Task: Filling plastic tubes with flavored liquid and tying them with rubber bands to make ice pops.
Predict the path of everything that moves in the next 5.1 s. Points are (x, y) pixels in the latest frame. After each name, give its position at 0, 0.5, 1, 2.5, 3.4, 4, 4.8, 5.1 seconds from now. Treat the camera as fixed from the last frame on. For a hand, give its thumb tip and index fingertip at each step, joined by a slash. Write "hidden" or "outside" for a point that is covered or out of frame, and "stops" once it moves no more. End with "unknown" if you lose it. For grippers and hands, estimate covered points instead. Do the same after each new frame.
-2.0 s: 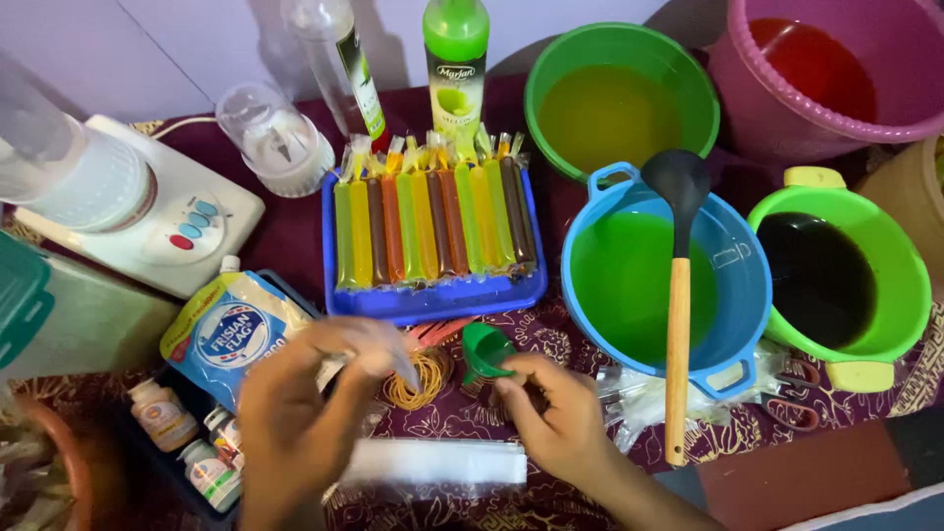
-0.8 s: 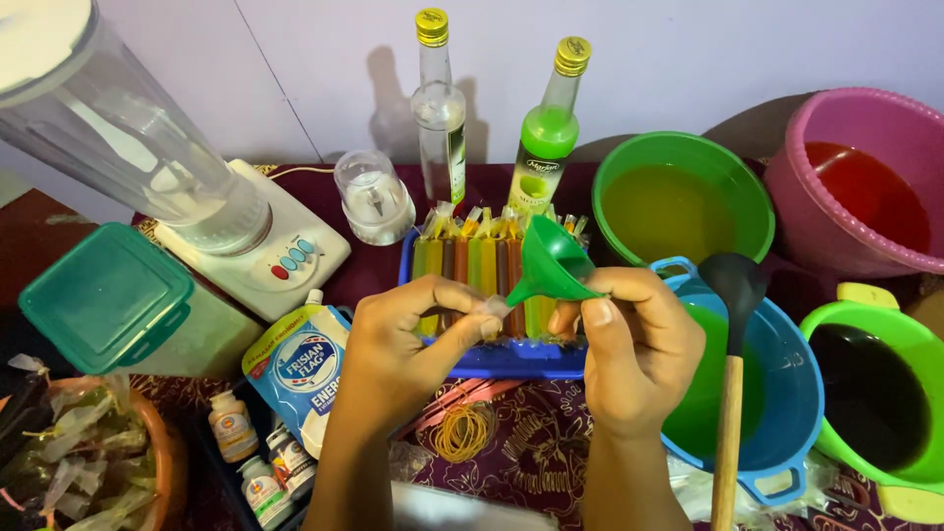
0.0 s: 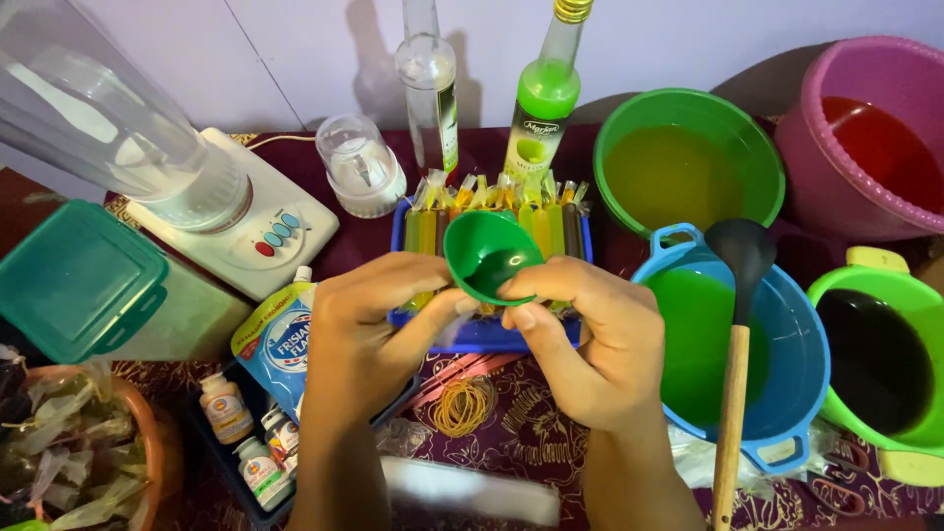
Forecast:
small green funnel: (493, 260) (459, 262) (419, 238) (613, 297) (619, 300) (639, 306) (648, 304) (640, 296)
clear plastic ice pop tube: (451, 327) (442, 338) (454, 322) (612, 364) (614, 368) (610, 372) (589, 372) (578, 367)
black ladle with wooden handle: (739, 345) (739, 345) (762, 344) outside outside outside (863, 361) (846, 356)
left hand: (465, 308)/(460, 285) (441, 312)/(405, 230) (429, 291)/(361, 214) (594, 350)/(592, 267) (601, 352)/(600, 270) (619, 357)/(620, 274) (620, 343)/(623, 272) (615, 328)/(613, 258)
right hand: (516, 315)/(506, 293) (522, 357)/(553, 255) (713, 513)/(702, 499) outside outside outside outside outside

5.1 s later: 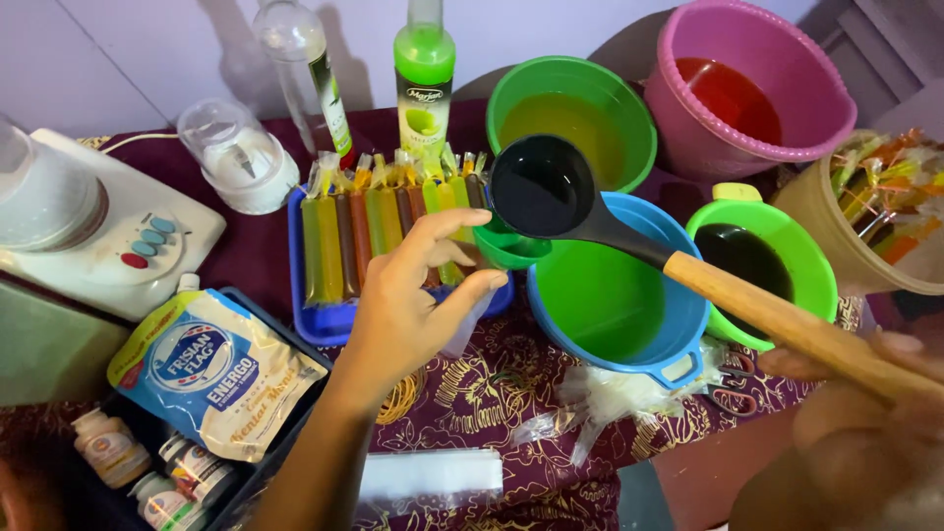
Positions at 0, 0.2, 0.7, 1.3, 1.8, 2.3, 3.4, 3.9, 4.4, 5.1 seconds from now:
small green funnel: (512, 246) (503, 244) (487, 236) (479, 234) (481, 235) (481, 235) (480, 233) stops
black ladle with wooden handle: (696, 274) (693, 276) (681, 279) (671, 291) (668, 300) (663, 300) (663, 299) (662, 300) (657, 310) (680, 296)
left hand: (496, 282)/(480, 212) (492, 276)/(469, 208) (485, 269)/(450, 199) (475, 262)/(444, 196) (475, 261)/(444, 197) (474, 258)/(442, 199) (471, 258)/(439, 196) stops
right hand: outside/(903, 340) (931, 429)/(892, 347) (884, 474)/(882, 442) (864, 459)/(861, 392) (809, 471)/(834, 412) (815, 483)/(814, 412) (826, 489)/(818, 420) (825, 502)/(814, 419) (784, 490)/(785, 450) (819, 412)/(763, 389)

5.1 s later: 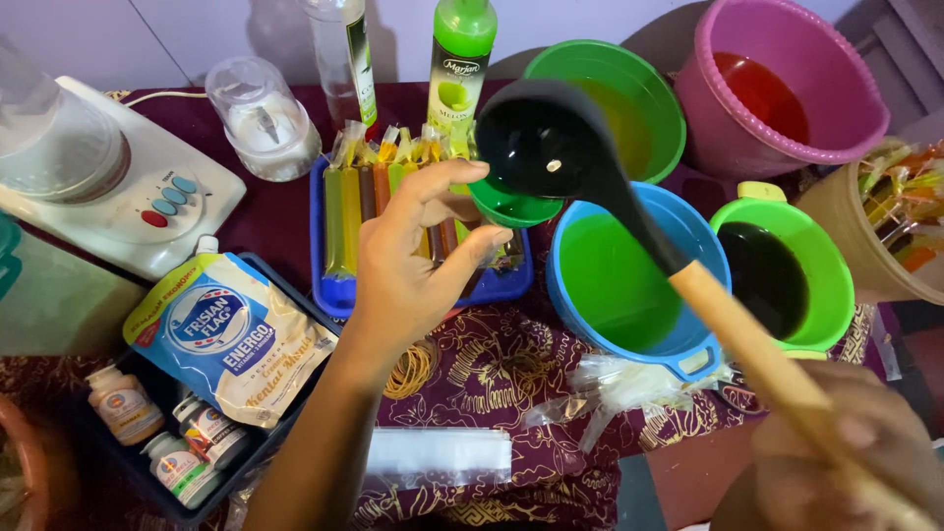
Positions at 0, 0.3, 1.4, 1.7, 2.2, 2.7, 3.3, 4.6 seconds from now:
small green funnel: (515, 205) (524, 197) (513, 201) (511, 203) (511, 205) (512, 207) (527, 213) (498, 193)
clear plastic ice pop tube: hidden (486, 283) (525, 275) (522, 276) (522, 279) (524, 280) (525, 283) (473, 281)
black ladle with wooden handle: (702, 294) (800, 256) (827, 324) (826, 323) (824, 327) (839, 328) (852, 295) (692, 256)
left hand: (503, 239)/(476, 167) (511, 246)/(487, 173) (507, 254)/(481, 181) (504, 254)/(481, 181) (504, 257)/(482, 184) (504, 257)/(483, 186) (518, 262)/(504, 189) (489, 231)/(463, 161)
right hand: (839, 417)/(781, 391) outside/(938, 337) (859, 379)/(867, 365) (863, 378)/(876, 367) (866, 378)/(879, 367) (904, 387)/(902, 377) outside (896, 448)/(877, 369)

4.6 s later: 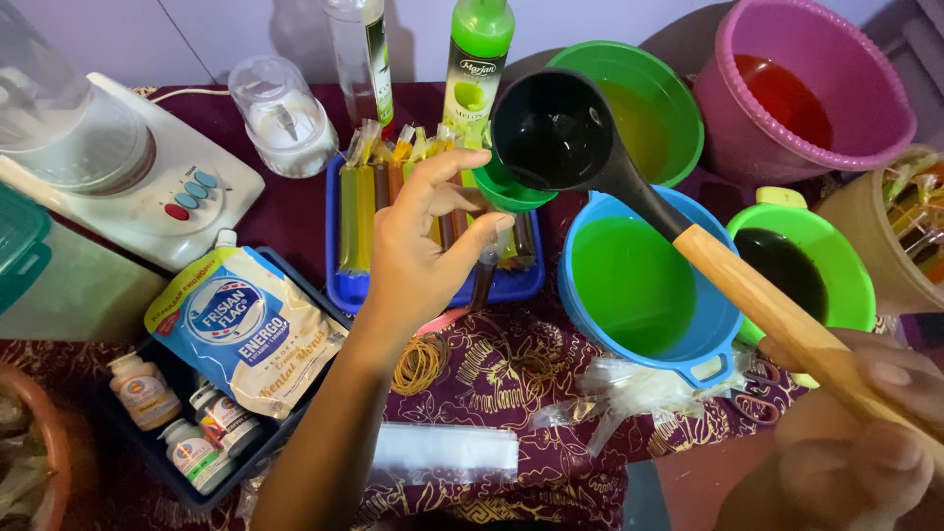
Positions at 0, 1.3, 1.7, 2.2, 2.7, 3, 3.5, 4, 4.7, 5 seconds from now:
small green funnel: (512, 189) (510, 190) (510, 191) (514, 182) (499, 173) (494, 175) (479, 206) (474, 278) (479, 307) (482, 313)
clear plastic ice pop tube: (485, 274) (485, 273) (486, 273) (496, 268) (494, 257) (499, 257) (489, 280) hidden hidden hidden
black ladle with wooden handle: (705, 255) (698, 269) (700, 267) (765, 254) (906, 344) (867, 324) (694, 248) (647, 247) (636, 237) (636, 237)
left hand: (502, 227)/(479, 157) (499, 224)/(475, 155) (500, 227)/(475, 159) (505, 230)/(478, 159) (492, 228)/(463, 155) (491, 231)/(460, 154) (480, 257)/(445, 182) (467, 316)/(432, 253) (463, 336)/(438, 281) (459, 342)/(440, 288)
right hand: (910, 453)/(893, 373) (873, 470)/(829, 382) (868, 475)/(867, 400) outside/(936, 337) outside (891, 432)/(899, 410) (674, 331)/(677, 321) (625, 356)/(634, 327) (603, 441)/(636, 317) (623, 414)/(666, 304)

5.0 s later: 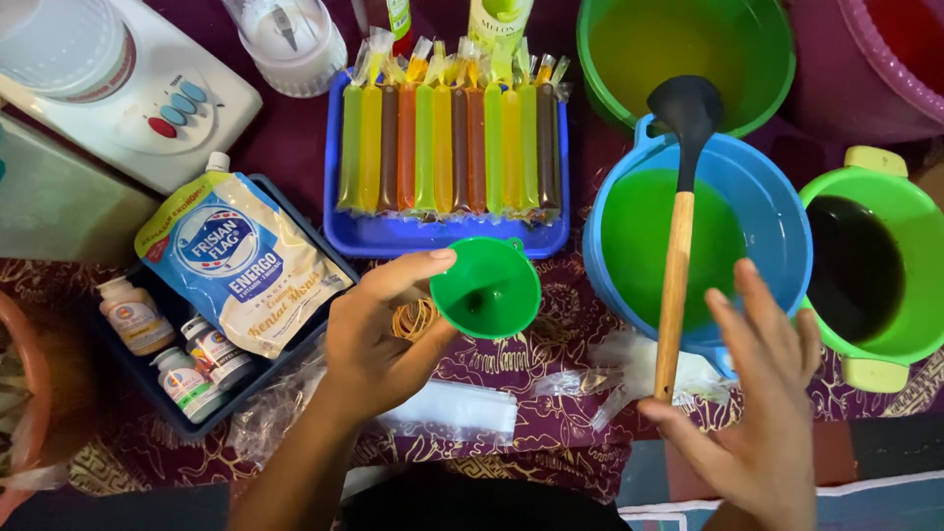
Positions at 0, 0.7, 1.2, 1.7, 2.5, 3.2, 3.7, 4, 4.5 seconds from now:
small green funnel: (485, 288) (501, 313) (522, 290) (508, 291) stops
clear plastic ice pop tube: hidden hidden hidden hidden (455, 247) (450, 178) (432, 176) (440, 192) (451, 179)
left hand: (456, 317)/(436, 258) (481, 342)/(461, 286) (475, 326)/(463, 275) (488, 294)/(482, 249) (465, 232)/(460, 201) (430, 204)/(415, 192) (430, 199)/(411, 184) (439, 216)/(422, 199) (438, 208)/(431, 192)
right hand: (635, 411)/(707, 296) (531, 365)/(549, 334) (539, 334)/(544, 313) (526, 316)/(533, 279) (494, 228)/(497, 210) (456, 205)/(454, 178) (454, 200)/(436, 171) (470, 194)/(462, 172) (488, 190)/(477, 167)

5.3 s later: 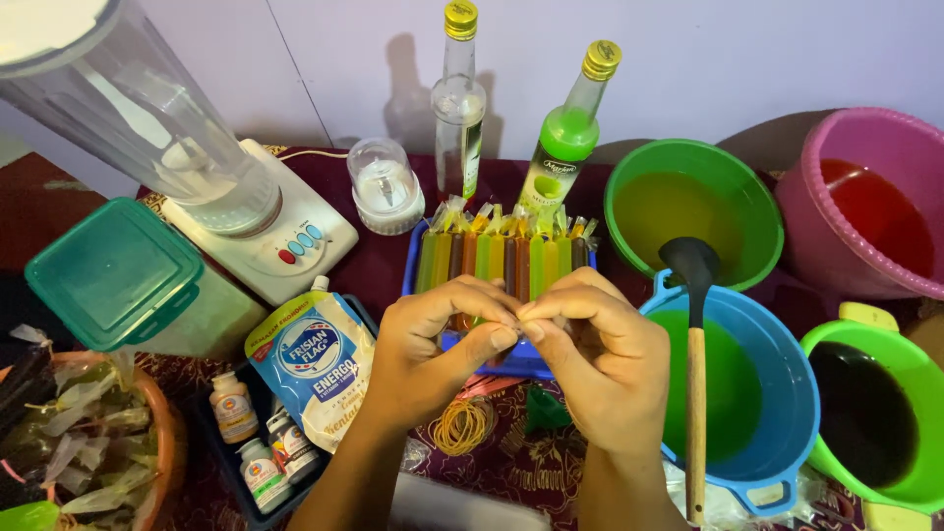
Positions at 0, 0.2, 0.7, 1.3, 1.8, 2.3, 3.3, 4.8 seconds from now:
clear plastic ice pop tube: (519, 329) (521, 328) (522, 329) (516, 353) (521, 350) (526, 354) (521, 328) outside
left hand: (508, 342)/(506, 333) (514, 347)/(504, 337) (516, 343)/(504, 334) (524, 354)/(535, 346) (518, 339)/(515, 365) (520, 333)/(535, 350) (509, 354)/(509, 363) outside
right hand: (527, 331)/(527, 319) (523, 332)/(525, 321) (522, 350)/(519, 313) (529, 335)/(525, 329) (534, 325)/(530, 321) (532, 327)/(527, 315) (523, 321)/(525, 316) outside

